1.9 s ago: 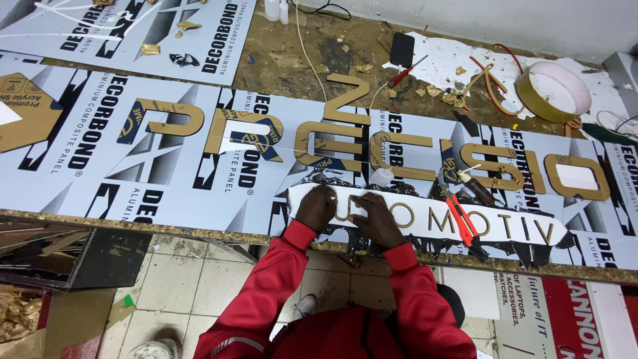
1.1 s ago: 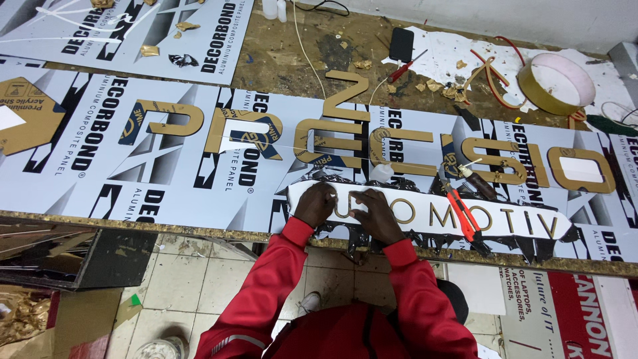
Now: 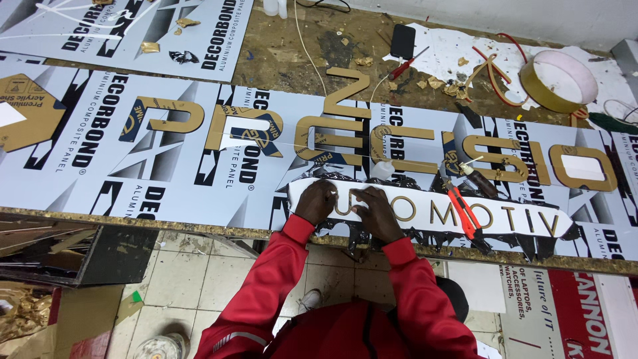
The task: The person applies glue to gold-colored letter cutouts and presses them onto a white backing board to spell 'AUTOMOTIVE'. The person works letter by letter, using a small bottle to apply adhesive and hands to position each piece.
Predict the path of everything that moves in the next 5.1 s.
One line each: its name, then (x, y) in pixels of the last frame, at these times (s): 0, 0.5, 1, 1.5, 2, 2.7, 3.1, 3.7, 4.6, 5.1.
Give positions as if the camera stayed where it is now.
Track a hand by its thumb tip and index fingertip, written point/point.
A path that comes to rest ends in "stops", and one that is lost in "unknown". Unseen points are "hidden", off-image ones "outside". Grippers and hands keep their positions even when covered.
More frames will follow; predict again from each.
left hand: (335, 196)/(337, 191) (334, 196)/(336, 191) (333, 195)/(336, 191) (327, 203)/(333, 190) (337, 212)/(338, 199) stops
right hand: (352, 209)/(349, 191) (352, 209)/(349, 191) (357, 208)/(354, 190) (356, 210)/(355, 191) (352, 214)/(352, 192) (347, 213)/(346, 183) (348, 213)/(353, 185) (346, 216)/(353, 191) (362, 204)/(366, 203) (348, 213)/(349, 185)

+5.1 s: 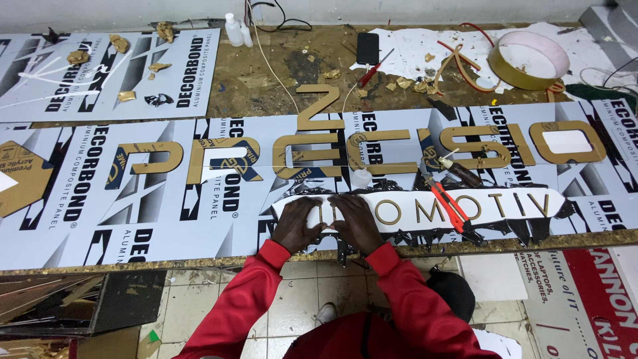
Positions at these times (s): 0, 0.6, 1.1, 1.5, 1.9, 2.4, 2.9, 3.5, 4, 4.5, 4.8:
small gold letter A cutout: hidden hidden hidden hidden (296, 215) (296, 215) (296, 215) (306, 189) (325, 204) stops
orange utility knife: (449, 205) (449, 205) (449, 205) (449, 205) (449, 205) (449, 205) (449, 205) (449, 205) (449, 205) (436, 193) (439, 185)
left hand: (324, 226)/(321, 202) (325, 224)/(323, 203) (325, 223)/(323, 203) (324, 227)/(322, 215) (305, 207)/(309, 201) (285, 219)/(291, 200) (289, 234)/(295, 201) (293, 187)/(303, 180) (308, 195)/(334, 198) stops
right hand: (332, 226)/(328, 198) (330, 225)/(330, 194) (329, 224)/(331, 197) (329, 225)/(332, 203) (331, 226)/(332, 207) (337, 229)/(333, 209) (335, 229)/(332, 209) (337, 224)/(333, 205) (363, 212)/(355, 210) (436, 202)/(440, 187) (436, 195)/(443, 177)

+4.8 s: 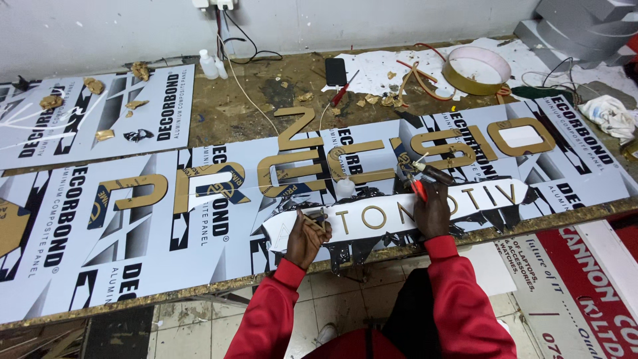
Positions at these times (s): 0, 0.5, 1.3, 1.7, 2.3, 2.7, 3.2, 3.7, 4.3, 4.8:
orange utility knife: (418, 187) (353, 248) (343, 254) (343, 253) (344, 256) (349, 255) (352, 254) (349, 254) (349, 250) (348, 229)
left hand: (299, 210)/(326, 215) (323, 223)/(326, 222) stops
right hand: (416, 197)/(420, 180) (346, 222)/(343, 216) (336, 222)/(332, 227) (336, 220)/(332, 226) (335, 223)/(332, 228) (332, 221)/(329, 225) (335, 223)/(332, 225) (335, 224)/(331, 227) (336, 223)/(333, 226) (334, 221)/(337, 218)

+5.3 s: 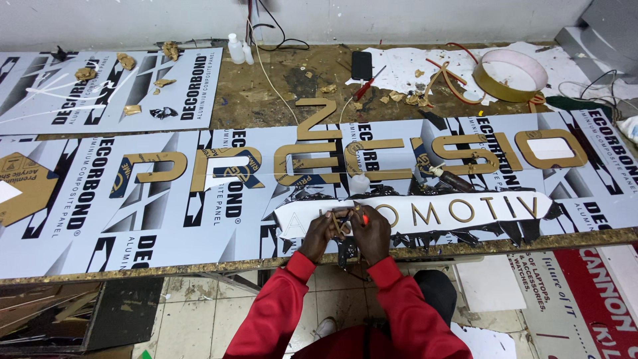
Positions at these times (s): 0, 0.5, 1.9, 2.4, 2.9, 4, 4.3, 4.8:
orange utility knife: (365, 221) (365, 222) (361, 256) (362, 259) (366, 256) (360, 259) (370, 257) (370, 254)
left hand: (331, 211)/(348, 209) (338, 220)/(348, 213) (331, 217)/(341, 207) (331, 217)/(340, 207) (323, 212)/(331, 204) (325, 217)/(332, 208) stops
right hand: (354, 212)/(356, 216) (354, 214)/(358, 222) (346, 238)/(339, 235) (344, 234)/(342, 236) (343, 230)/(344, 221) (344, 229)/(343, 229) (353, 228)/(352, 227) (358, 222)/(357, 220)

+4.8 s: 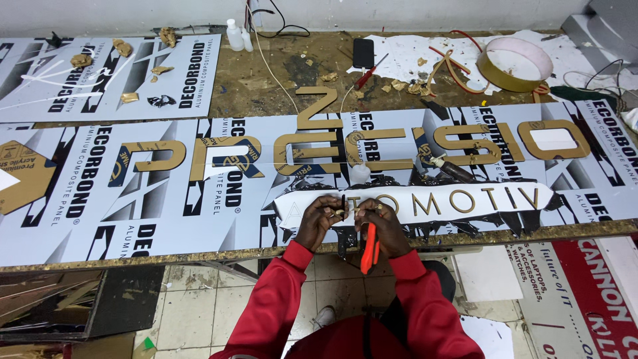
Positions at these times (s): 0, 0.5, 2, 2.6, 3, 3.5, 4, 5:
orange utility knife: (370, 244) (363, 243) (370, 244) (357, 245) (366, 247) (362, 249) (357, 248) (356, 245)
right hand: (358, 212)/(357, 211) (344, 215)/(351, 208) (360, 207)/(361, 212) (344, 212)/(344, 209) (347, 217)/(347, 215) (345, 217)/(345, 214) (339, 212)/(339, 212) (343, 215)/(339, 211)

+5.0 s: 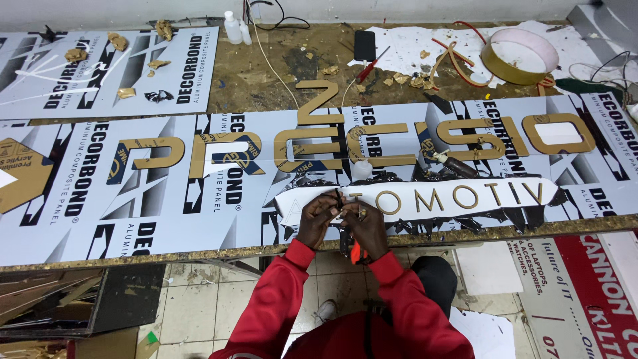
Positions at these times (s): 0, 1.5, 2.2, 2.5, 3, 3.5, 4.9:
small gold letter A cutout: (337, 204) (335, 201) (338, 200) (339, 201) (337, 201) (308, 190) (277, 191)
orange utility knife: (358, 243) (425, 211) (435, 182) (433, 177) (422, 172) stops
small translucent glue bottle: (362, 170) (362, 170) (362, 170) (362, 170) (362, 170) (378, 175) (316, 204)
left hand: (337, 210)/(335, 203) (326, 204)/(330, 195) (329, 204)/(332, 194) (328, 205)/(333, 195) (322, 202)/(329, 193) (290, 192)/(299, 181) (271, 193)/(274, 185)
right hand: (344, 213)/(341, 209) (421, 175)/(420, 168) (434, 144)/(436, 133) (420, 150)/(435, 126) (372, 179)/(379, 152) (378, 173)/(377, 163) (310, 207)/(314, 198)

